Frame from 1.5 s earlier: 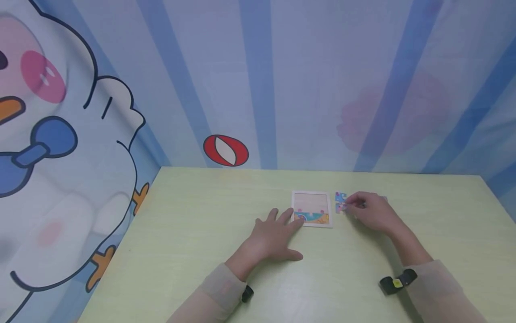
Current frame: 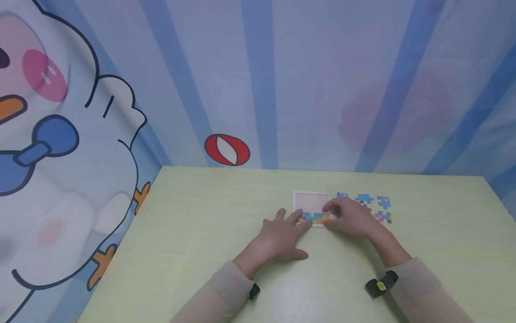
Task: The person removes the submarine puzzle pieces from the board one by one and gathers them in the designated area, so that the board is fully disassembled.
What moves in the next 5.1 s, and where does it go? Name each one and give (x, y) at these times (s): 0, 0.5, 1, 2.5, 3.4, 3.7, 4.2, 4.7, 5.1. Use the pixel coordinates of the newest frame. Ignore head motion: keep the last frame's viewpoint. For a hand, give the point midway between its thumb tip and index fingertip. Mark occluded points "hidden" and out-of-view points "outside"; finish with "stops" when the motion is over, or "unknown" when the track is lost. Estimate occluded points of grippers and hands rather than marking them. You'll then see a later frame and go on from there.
orange and blue corner puzzle piece: (325, 218) (323, 218) (344, 218) (386, 234) hidden hidden (388, 233) stops
right hand: (317, 213) (321, 209) (340, 208) (379, 221) (352, 219) (334, 214) (313, 212) stops

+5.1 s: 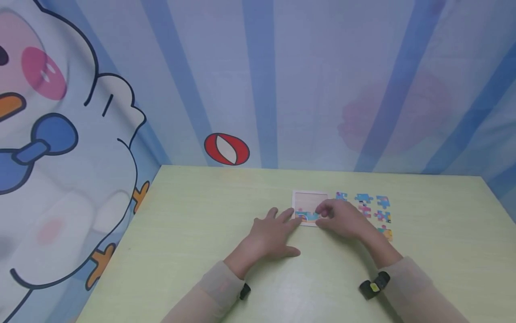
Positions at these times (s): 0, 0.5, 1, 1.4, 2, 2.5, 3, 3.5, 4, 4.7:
blue puzzle piece with orange edge: (312, 216) (312, 216) (316, 216) (334, 213) (359, 223) (366, 228) stops
right hand: (311, 213) (312, 211) (316, 209) (333, 206) (355, 216) (361, 221) (361, 220) (354, 216) (331, 212) (300, 209)

